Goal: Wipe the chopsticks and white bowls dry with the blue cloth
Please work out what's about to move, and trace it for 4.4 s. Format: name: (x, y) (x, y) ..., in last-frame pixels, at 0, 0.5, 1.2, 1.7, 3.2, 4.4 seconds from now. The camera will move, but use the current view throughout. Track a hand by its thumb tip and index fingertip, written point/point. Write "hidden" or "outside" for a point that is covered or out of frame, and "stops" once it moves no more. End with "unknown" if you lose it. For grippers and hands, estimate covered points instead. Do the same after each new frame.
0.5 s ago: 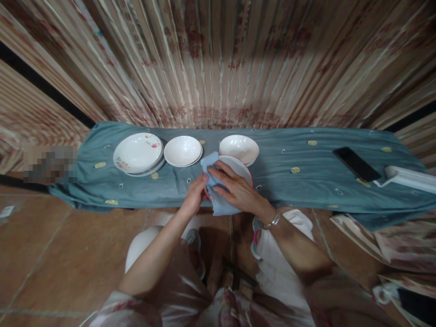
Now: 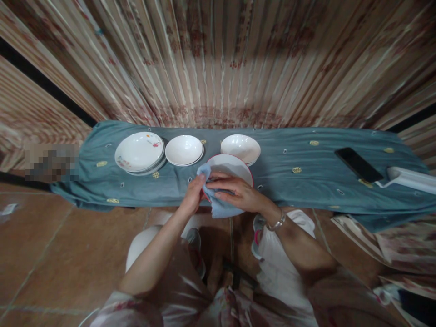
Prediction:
blue cloth: (217, 193) (222, 187) (229, 180) (227, 165) (216, 199) (213, 195)
left hand: (205, 174)/(212, 179) (205, 173)/(212, 173) (207, 173)/(212, 169) (206, 173)/(212, 171) (208, 174)/(214, 177) (207, 174)/(213, 180)

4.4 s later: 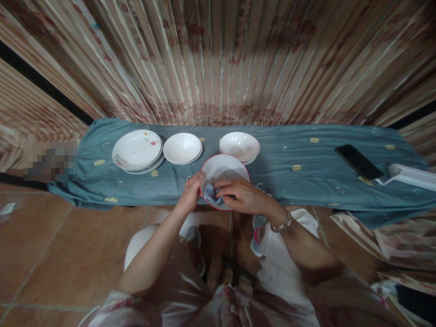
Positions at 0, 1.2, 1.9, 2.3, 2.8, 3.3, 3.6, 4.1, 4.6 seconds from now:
white bowl with red rim: (225, 180) (226, 183) (226, 177) (224, 175) (215, 170) (215, 173) (221, 181) (231, 191) (234, 198)
blue cloth: (212, 193) (227, 158) (206, 182) (208, 195) (220, 190) (237, 163) (237, 157) (229, 163) (222, 168)
left hand: (206, 172)/(212, 178) (209, 173)/(215, 173) (196, 165)/(212, 172) (204, 171)/(211, 172) (194, 167)/(201, 169) (194, 167)/(201, 167) (200, 171)/(207, 175) (213, 177)/(218, 182) (218, 181)/(225, 183)
right hand: (224, 197)/(216, 205) (233, 169)/(224, 159) (216, 189)/(202, 187) (220, 197)/(211, 205) (229, 191)/(220, 197) (244, 172)/(232, 166) (246, 169)/(234, 162) (238, 172)/(226, 165) (230, 176)/(220, 173)

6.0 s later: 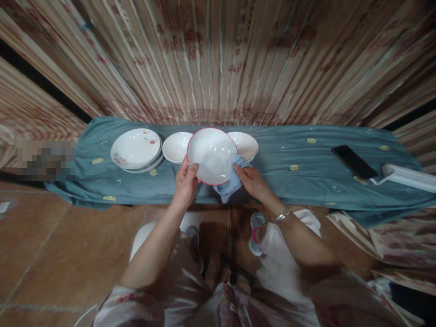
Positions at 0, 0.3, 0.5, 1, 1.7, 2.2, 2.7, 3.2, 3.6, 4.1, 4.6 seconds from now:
white bowl with red rim: (212, 156) (215, 156) (216, 160) (225, 179) (235, 195) (228, 176) (222, 163) (224, 164) (226, 171) (220, 156) (226, 157)
blue cloth: (231, 181) (235, 182) (238, 182) (245, 187) (239, 191) (241, 189) (233, 185) (241, 182) (247, 180) (228, 185) (242, 181)
left hand: (198, 163)/(196, 149) (202, 164)/(198, 147) (202, 166)/(200, 150) (209, 175)/(213, 166) (223, 184)/(228, 184) (217, 176)/(218, 164) unknown
right hand: (233, 165)/(241, 184) (234, 163)/(245, 180) (237, 162)/(246, 178) (242, 165)/(242, 175) (233, 173)/(228, 165) (245, 163)/(245, 169) (240, 163)/(246, 176) (242, 164)/(248, 176) (247, 163)/(254, 177) (234, 165)/(235, 179) (242, 166)/(246, 175)

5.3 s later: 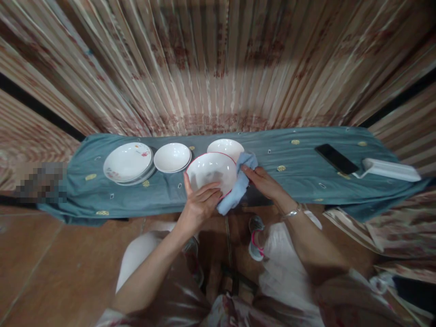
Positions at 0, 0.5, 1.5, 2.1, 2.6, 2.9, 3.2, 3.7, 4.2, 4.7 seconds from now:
white bowl with red rim: (212, 175) (221, 186) (217, 185) (216, 187) (217, 185) (222, 179) (227, 175) (250, 200) (245, 209) (237, 196)
blue cloth: (238, 185) (250, 175) (210, 177) (215, 169) (218, 167) (237, 183) (238, 197) (248, 168) (231, 176) (231, 166)
left hand: (220, 197)/(226, 199) (221, 190)/(215, 200) (218, 186)/(216, 191) (219, 185)/(217, 188) (220, 183)/(217, 188) (219, 180)/(217, 185) (224, 175)/(222, 177) (266, 227)/(249, 193) (254, 210)/(245, 194) (242, 205)/(239, 196)
right hand: (242, 167)/(246, 182) (245, 164)/(252, 143) (214, 192)/(205, 174) (222, 183)/(212, 174) (224, 181)/(215, 169) (238, 162)/(230, 158) (242, 161)/(229, 165) (250, 166)/(240, 170) (239, 188)/(225, 186) (238, 176)/(224, 167)

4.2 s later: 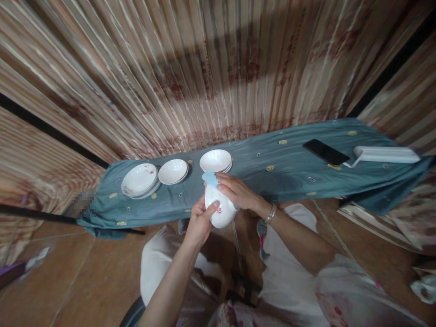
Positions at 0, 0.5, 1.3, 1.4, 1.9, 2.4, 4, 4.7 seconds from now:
white bowl with red rim: (220, 203) (217, 195) (214, 190) (213, 192) (218, 193) (221, 182) (197, 163) (204, 164)
blue cloth: (211, 179) (213, 171) (216, 169) (210, 173) (218, 170) (217, 166) (217, 183) (210, 189)
left hand: (223, 202)/(222, 192) (219, 201)/(221, 195) (215, 202)/(217, 197) (213, 201)/(216, 196) (219, 203)/(222, 197) (222, 186)/(226, 180) (193, 161)/(192, 153) (200, 165)/(202, 159)
right hand: (217, 188)/(209, 188) (218, 179)/(209, 173) (218, 177)/(208, 171) (214, 185)/(205, 178) (221, 176)/(212, 172) (224, 174)/(214, 170) (206, 204)/(211, 193) (211, 194)/(203, 189)

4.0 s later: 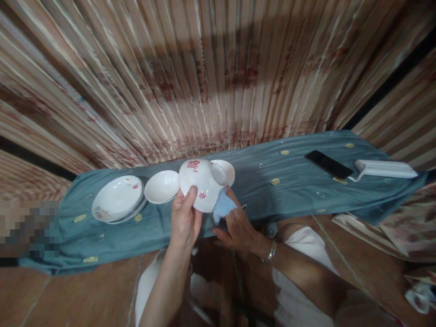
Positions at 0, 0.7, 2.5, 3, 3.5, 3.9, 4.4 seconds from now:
white bowl with red rim: (202, 184) (211, 187) (220, 203) (218, 191) (206, 195) (210, 196) (206, 189)
blue cloth: (223, 205) (215, 214) hidden hidden hidden (225, 195) (224, 200)
left hand: (198, 184)/(194, 170) (209, 190)/(207, 178) (208, 211)/(222, 198) (215, 209)/(225, 203) (193, 196)/(204, 188) (205, 198)/(215, 191) (205, 199)/(215, 195)
right hand: (211, 234)/(215, 219) (217, 221)/(206, 214) unknown

